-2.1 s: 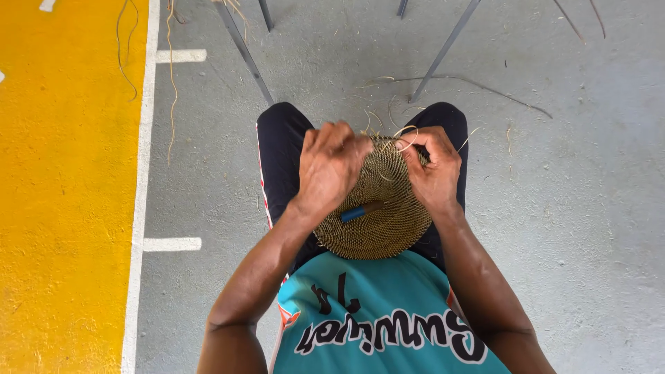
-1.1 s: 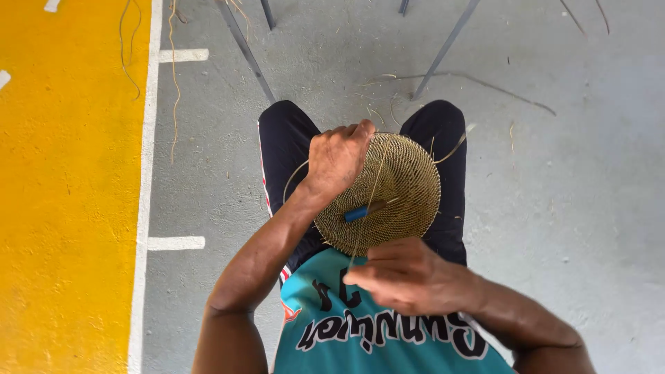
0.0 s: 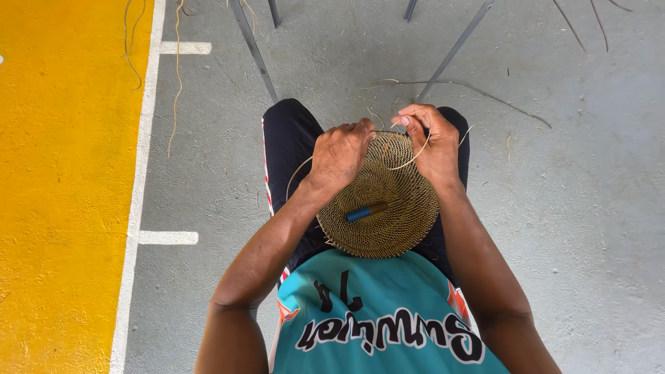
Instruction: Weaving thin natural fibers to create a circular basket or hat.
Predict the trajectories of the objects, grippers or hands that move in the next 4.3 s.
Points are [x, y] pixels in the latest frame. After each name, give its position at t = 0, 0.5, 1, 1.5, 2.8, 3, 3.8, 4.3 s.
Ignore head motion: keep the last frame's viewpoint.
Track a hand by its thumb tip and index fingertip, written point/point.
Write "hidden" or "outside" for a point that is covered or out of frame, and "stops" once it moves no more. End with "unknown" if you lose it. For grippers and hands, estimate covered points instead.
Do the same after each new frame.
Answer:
thin pale weaving fiber: [421, 152] [427, 150] [425, 147] [437, 139] [377, 171] [386, 211] [426, 153] [419, 143]
right hand: [404, 118]/[405, 112] [396, 125]/[399, 115] [394, 126]/[400, 113] [395, 125]/[391, 128] [362, 213]/[356, 216] [363, 286]/[366, 292] [396, 121]/[399, 117] [391, 126]/[388, 130]

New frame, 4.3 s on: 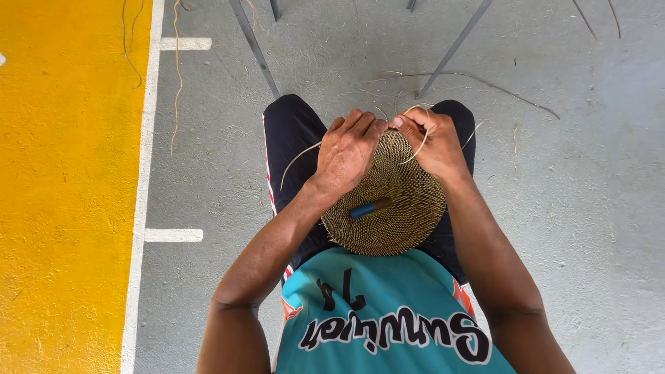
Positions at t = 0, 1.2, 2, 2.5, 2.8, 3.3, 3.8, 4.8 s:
thin pale weaving fiber: [424, 139] [385, 207] [439, 151] [437, 150] [439, 149] [428, 151] [423, 84] [395, 182]
left hand: [375, 136]/[379, 124] [373, 126]/[366, 125] [375, 141]/[381, 126] [376, 139]/[385, 119] [379, 138]/[387, 118] [380, 135]/[383, 119] [375, 135]/[377, 124] [369, 120]/[361, 117]
right hand: [395, 122]/[393, 126] [365, 274]/[358, 275] [402, 120]/[402, 114] [401, 122]/[399, 120] [396, 127]/[394, 124] [393, 130]/[391, 125] [382, 139]/[387, 132] [413, 209]/[403, 214]

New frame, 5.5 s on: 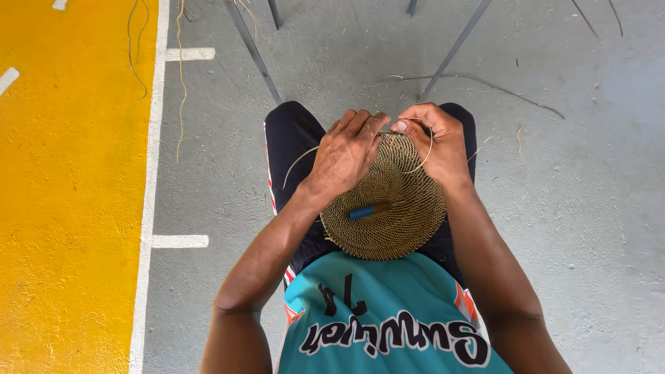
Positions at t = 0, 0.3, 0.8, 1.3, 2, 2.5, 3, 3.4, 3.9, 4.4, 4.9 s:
round woven fiber basket: [382, 196] [382, 195] [382, 195] [382, 197] [381, 186] [379, 192] [381, 188] stops
thin pale weaving fiber: [429, 151] [428, 147] [431, 140] [425, 138] [436, 155] [436, 164] [440, 146] [430, 137] [431, 135] [445, 132] [440, 96]
left hand: [379, 140]/[382, 115] [379, 138]/[383, 115] [381, 138]/[385, 114] [381, 139]/[385, 114] [377, 137]/[366, 133] [381, 153]/[368, 150] [380, 130]/[390, 120] [385, 127]/[386, 122] [389, 122]/[389, 119] [397, 122]/[398, 118] [387, 128]/[400, 115]
right hand: [397, 123]/[402, 118] [395, 127]/[399, 121] [394, 127]/[392, 127] [394, 130]/[397, 132] [409, 132]/[417, 128] [404, 142]/[416, 136] [416, 136]/[420, 130] [455, 133]/[453, 125] [442, 149]/[442, 146] [419, 151]/[429, 139] [419, 112]/[420, 113]

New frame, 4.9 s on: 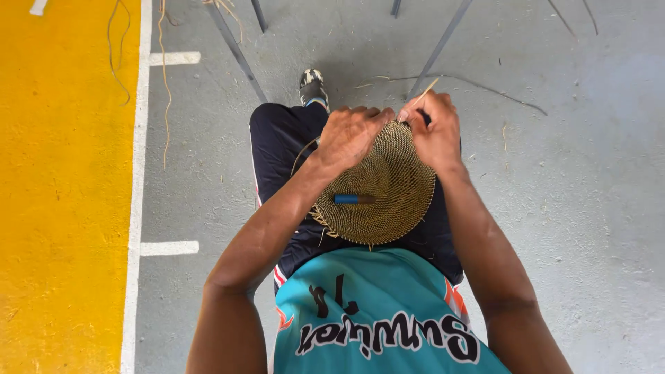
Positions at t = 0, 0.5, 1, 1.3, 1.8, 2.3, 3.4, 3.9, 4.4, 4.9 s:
thin pale weaving fiber: [427, 90] [409, 68] [395, 69] [392, 72] [399, 96] [392, 164] [426, 131] [421, 128] [411, 98] [370, 164]
left hand: [377, 124]/[388, 110] [376, 115]/[392, 107] [365, 116]/[383, 103] [371, 117]/[388, 105] [380, 127]/[392, 102] [375, 121]/[386, 108] [370, 128]/[379, 115] [371, 128]/[377, 117] [375, 119]/[371, 117] [370, 119]/[360, 115]
right hand: [407, 107]/[408, 108] [391, 126]/[398, 119] [378, 149]/[377, 149] [382, 124]/[388, 121] [379, 147]/[378, 144] [399, 189]/[393, 193] [396, 119]/[393, 116] [393, 121]/[390, 119] [377, 149]/[379, 134] [361, 216]/[358, 222]

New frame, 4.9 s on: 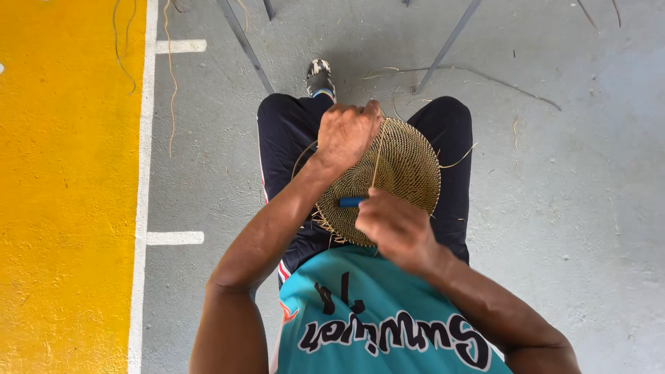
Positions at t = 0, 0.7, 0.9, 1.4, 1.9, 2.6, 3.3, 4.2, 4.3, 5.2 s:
thin pale weaving fiber: [377, 164] [420, 119] [421, 122] [417, 124] [412, 102] [398, 105] [401, 156] [393, 182] [403, 174] [397, 164]
left hand: [378, 117]/[369, 112] [369, 125]/[377, 108] [365, 128]/[379, 109] [369, 125]/[380, 112] [368, 123]/[368, 115] [370, 120]/[369, 114] [375, 125]/[376, 110] [378, 142]/[374, 129] [385, 140]/[377, 131] [391, 144]/[394, 131]
right hand: [366, 216]/[363, 222] [398, 106]/[400, 97] [396, 108]/[398, 102] [391, 115]/[387, 116] [378, 150]/[382, 137] [374, 154]/[382, 138] [421, 160]/[431, 148] [426, 149]/[435, 138] [419, 148]/[428, 140] [415, 146]/[423, 140]

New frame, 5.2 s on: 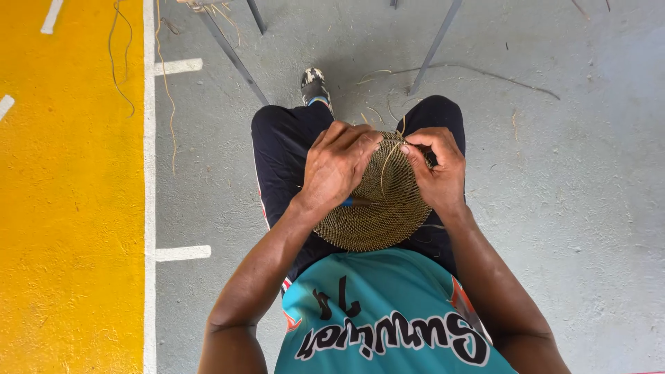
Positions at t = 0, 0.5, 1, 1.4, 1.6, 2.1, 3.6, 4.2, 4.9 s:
thin pale weaving fiber: [384, 166] [454, 115] [400, 131] [417, 127] [415, 130] [407, 134] [431, 134] [441, 150] [412, 137]
left hand: [376, 147]/[377, 135] [364, 136]/[368, 127] [359, 143]/[370, 129] [360, 144]/[368, 131] [360, 146]/[367, 132] [360, 147]/[367, 133] [361, 148]/[370, 134] [361, 142]/[367, 130] [359, 149]/[368, 135]
right hand: [402, 146]/[409, 141] [434, 116]/[436, 112] [404, 112]/[404, 104] [394, 120]/[394, 114] [392, 123]/[391, 118] [388, 129]/[386, 127] [412, 118]/[412, 114] [403, 153]/[404, 125] [393, 117]/[393, 108]

